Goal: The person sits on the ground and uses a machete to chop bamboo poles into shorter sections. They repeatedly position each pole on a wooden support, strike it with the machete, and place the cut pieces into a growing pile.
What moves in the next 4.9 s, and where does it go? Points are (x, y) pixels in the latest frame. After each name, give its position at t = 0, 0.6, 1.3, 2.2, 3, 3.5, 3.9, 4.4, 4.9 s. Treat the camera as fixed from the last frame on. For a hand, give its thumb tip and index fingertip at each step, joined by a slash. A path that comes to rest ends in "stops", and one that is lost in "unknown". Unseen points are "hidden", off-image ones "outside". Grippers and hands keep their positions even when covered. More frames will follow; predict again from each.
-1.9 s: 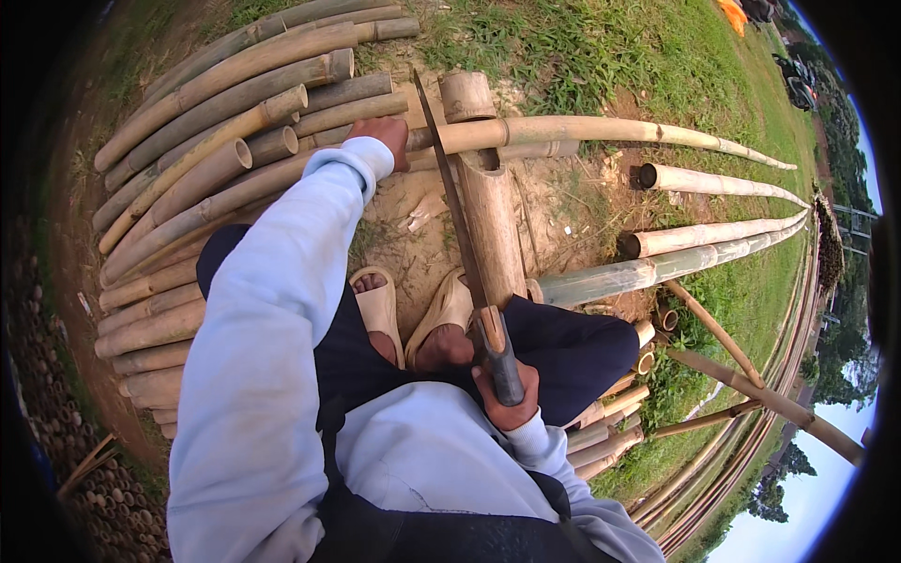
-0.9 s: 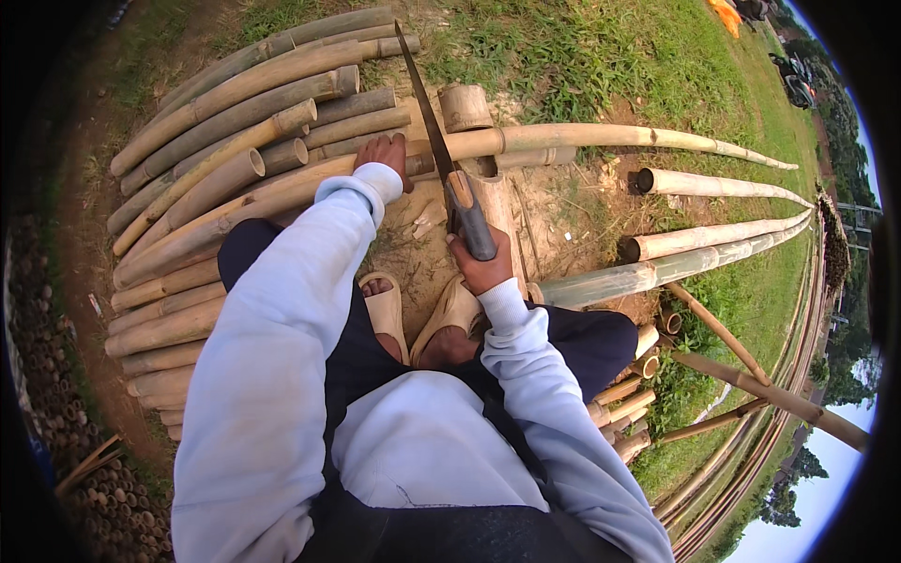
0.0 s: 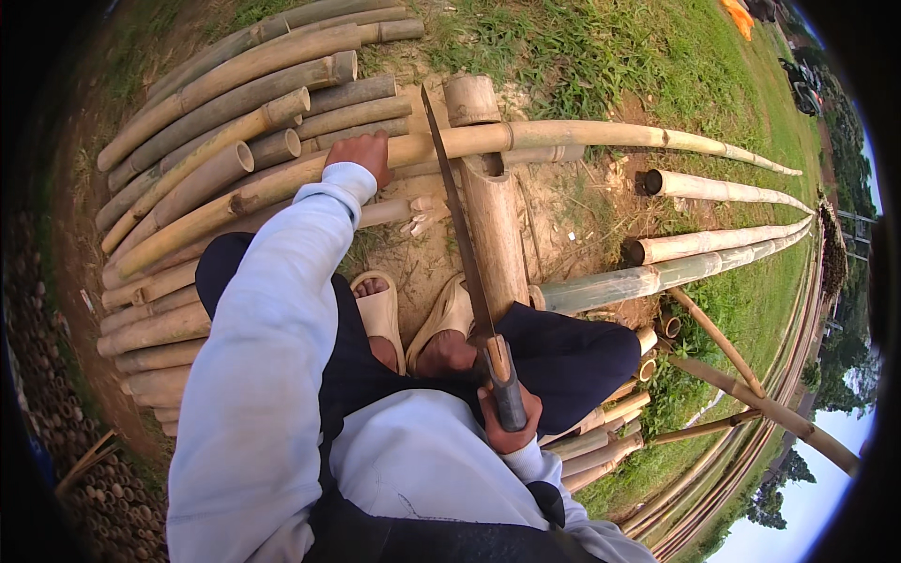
hand saw with wooden handle: (473, 281) (473, 272) (454, 172) (473, 272) (449, 165) (458, 172) (466, 267) (475, 270) (464, 256)
long yellowish bamboo pole: (580, 132) (579, 128) (588, 128) (579, 126) (585, 130) (596, 129) (577, 124) (607, 125) (599, 126)
left hand: (381, 168)/(375, 148) (381, 164)/(375, 142) (386, 160)/(381, 139) (382, 156)/(375, 135) (386, 160)/(380, 139) (394, 156)/(390, 131) (374, 165)/(366, 143) stops
right hand: (480, 385)/(486, 363) (484, 381)/(489, 359) (458, 255)/(463, 250) (478, 373)/(485, 348) (446, 242)/(459, 248) (458, 257)/(467, 249) (478, 370)/(483, 348) (477, 400)/(482, 371) (474, 376)/(484, 351)

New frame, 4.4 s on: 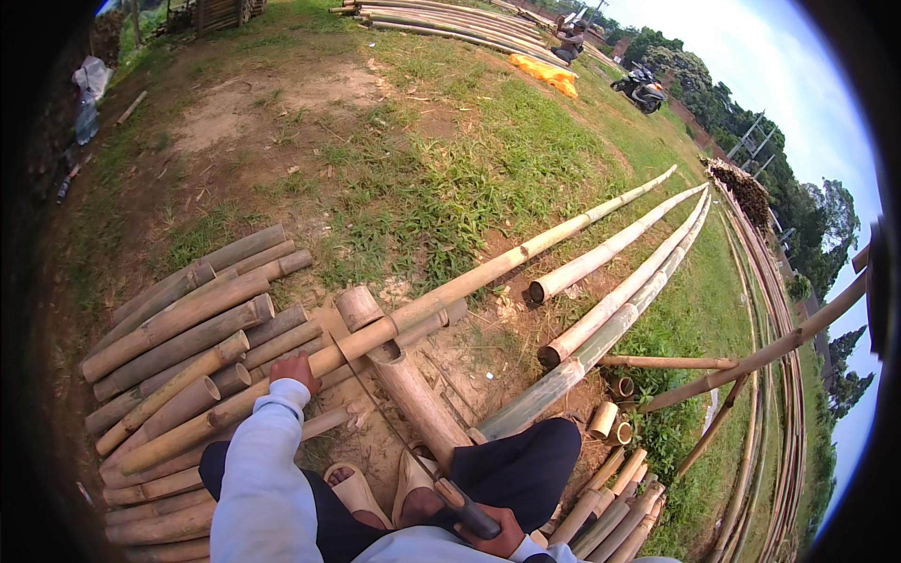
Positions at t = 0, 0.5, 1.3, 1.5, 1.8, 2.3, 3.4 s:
hand saw with wooden handle: (405, 439) (395, 432) (381, 397) (355, 366) (397, 433) (411, 447) (376, 399)
long yellowish bamboo pole: (472, 281) (465, 287) (449, 296) (448, 294) (441, 300) stops
right hand: (451, 530)/(446, 509) (442, 515)/(442, 494) (410, 456)/(414, 445) (380, 428)/(387, 423) (434, 504)/(433, 483) (445, 508)/(445, 492) (405, 459)/(407, 449)

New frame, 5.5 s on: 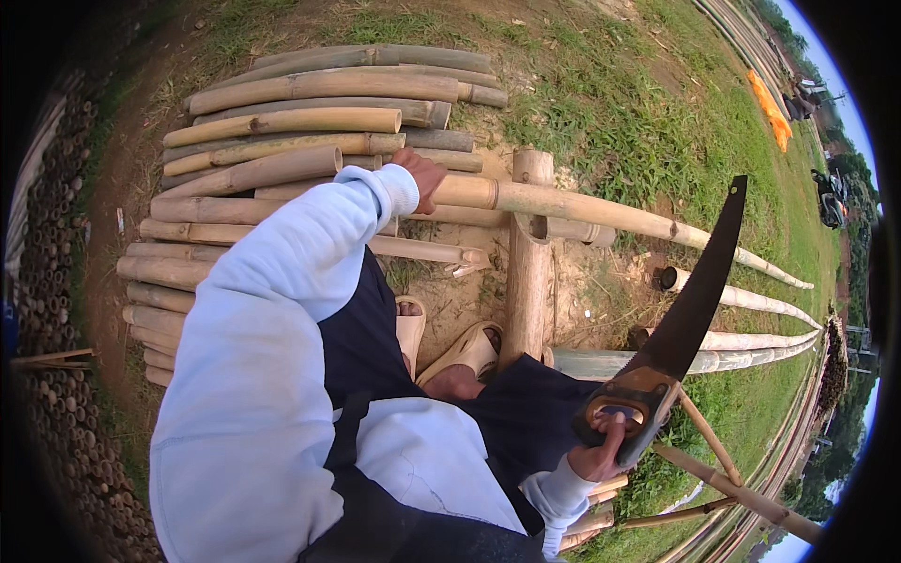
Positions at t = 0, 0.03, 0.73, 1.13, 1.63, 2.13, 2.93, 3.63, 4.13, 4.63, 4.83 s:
hand saw with wooden handle: (683, 327) (681, 326) (662, 297) (674, 289) (676, 304) (696, 327) (708, 339) (708, 334) (705, 334) (619, 302) (591, 290)
long yellowish bamboo pole: (605, 213) (595, 205) (562, 211) (571, 210) stops
thin grey-brown bamboo stick: (380, 245) (380, 245) (380, 245) (314, 236) (283, 216) (356, 123) (343, 177) (345, 185) (342, 191) (352, 185) (354, 187)
left hand: (427, 205)/(429, 183) (407, 196)/(410, 173) (294, 220)/(294, 209) (388, 249)/(389, 238) (386, 213)/(387, 178) (528, 154)/(502, 112) (479, 202)/(459, 171) (474, 202)/(462, 175) (474, 210)/(459, 184) (468, 199)/(460, 173) (467, 210)/(456, 179)
right hand: (623, 414)/(617, 421) (622, 413)/(616, 420) (620, 384)/(616, 392) (622, 397)/(619, 398) (627, 394)/(624, 401) (639, 407)/(634, 407) (651, 410)/(644, 415) (649, 409)/(647, 407) (646, 409)/(647, 406) (592, 391)/(593, 398) (570, 385)/(575, 389)

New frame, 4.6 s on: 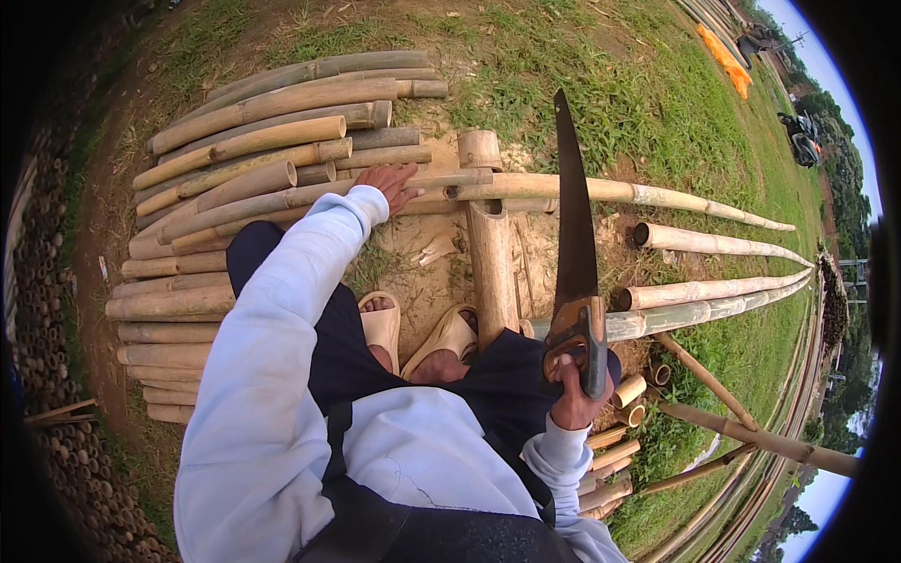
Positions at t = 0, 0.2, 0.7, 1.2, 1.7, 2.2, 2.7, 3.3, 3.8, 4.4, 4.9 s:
hand saw with wooden handle: (577, 260) (547, 255) (531, 234) (475, 251) (469, 241) (467, 235) (464, 222) (473, 276) (470, 263) (479, 298) (466, 206)
long yellowish bamboo pole: (598, 189) (598, 189) (566, 174) (548, 166) (557, 162) (555, 151) (550, 151) (542, 146) (542, 150) (542, 151) (559, 171)
thin grey-brown bamboo stick: (303, 196) (304, 198) (297, 202) (280, 204) (279, 205) (282, 203) (284, 200) (283, 197) (286, 197) (282, 199) (346, 263)
left hand: (419, 192)/(408, 169) (420, 204)/(406, 176) (403, 214)/(398, 194) (376, 213)/(374, 188) (372, 217)/(373, 187) (370, 216)/(375, 182) (372, 215)/(374, 182) (370, 216)/(371, 183) (373, 213)/(377, 179) (372, 214)/(377, 177) (388, 217)/(381, 167)
right hand: (567, 355)/(571, 362) (544, 353)/(550, 356) (530, 332)/(538, 337) (479, 340)/(484, 335) (465, 324)/(472, 318) (466, 320)/(471, 316) (459, 305)/(466, 303) (471, 366)/(477, 343) (465, 352)/(469, 337) (477, 392)/(480, 372) (458, 276)/(467, 280)

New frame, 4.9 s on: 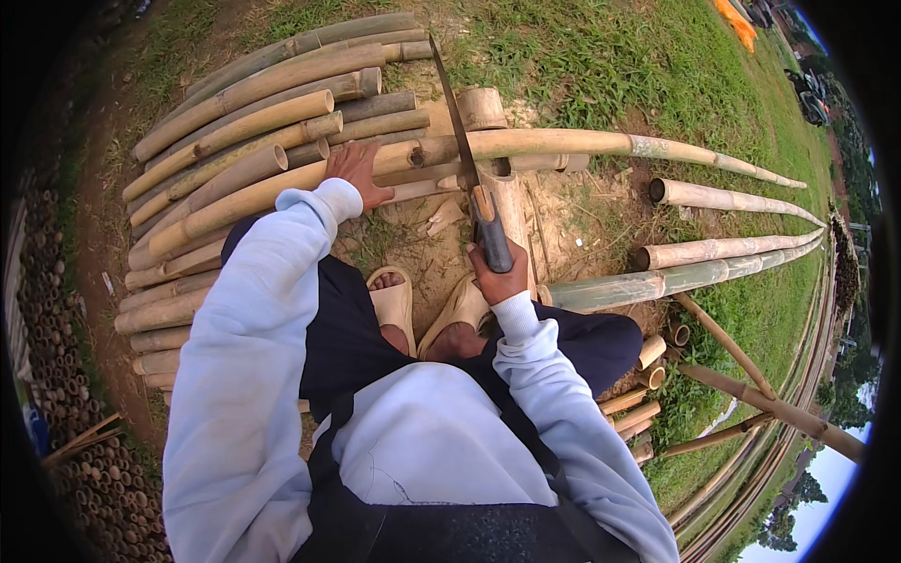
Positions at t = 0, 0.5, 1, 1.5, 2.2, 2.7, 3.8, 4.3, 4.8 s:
hand saw with wooden handle: (470, 172) (473, 172) (473, 179) (470, 187) (466, 139) (475, 179) (488, 248) (498, 292) (498, 269)
left hand: (388, 190)/(374, 138) (385, 178)/(376, 151) (385, 171)/(375, 146) (377, 180)/(368, 152) (387, 174)/(380, 147) (384, 175)/(379, 148) stops
right hand: (468, 248)/(477, 251) (473, 251)/(479, 255) (471, 263)/(477, 262) (473, 272)/(481, 266) (466, 207)/(476, 214) (481, 259)/(486, 258) (498, 332)/(504, 331) (506, 391)/(513, 362) (508, 380)/(514, 371)

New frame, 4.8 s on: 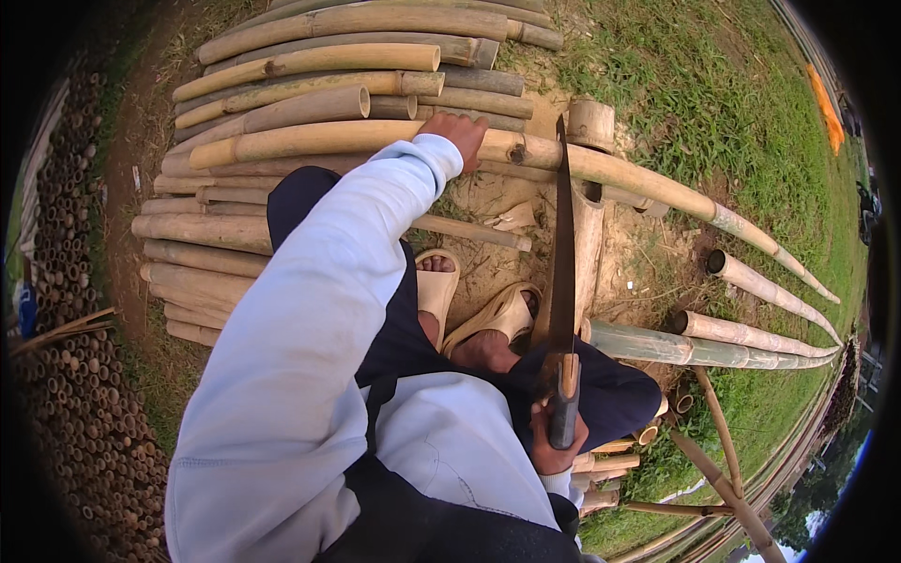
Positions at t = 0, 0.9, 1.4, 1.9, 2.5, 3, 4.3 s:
hand saw with wooden handle: (563, 296) (568, 184) (568, 184) (572, 186) (566, 180) (568, 176) (566, 218)
long yellowish bamboo pole: (664, 190) (684, 199) (692, 207) (692, 207) (690, 204) (690, 203) (689, 226)
left hand: (472, 159)/(472, 130) (472, 154)/(475, 122) (473, 152)/(474, 122) (476, 153)/(481, 122) (471, 154)/(476, 126) (474, 154)/(477, 129) (468, 179)/(473, 150)
right hand: (534, 408)/(543, 400) (544, 257)/(551, 264) (539, 263)/(549, 267) (545, 256)/(553, 259) (541, 257)/(551, 255) (544, 248)/(551, 250) (537, 296)/(548, 284)

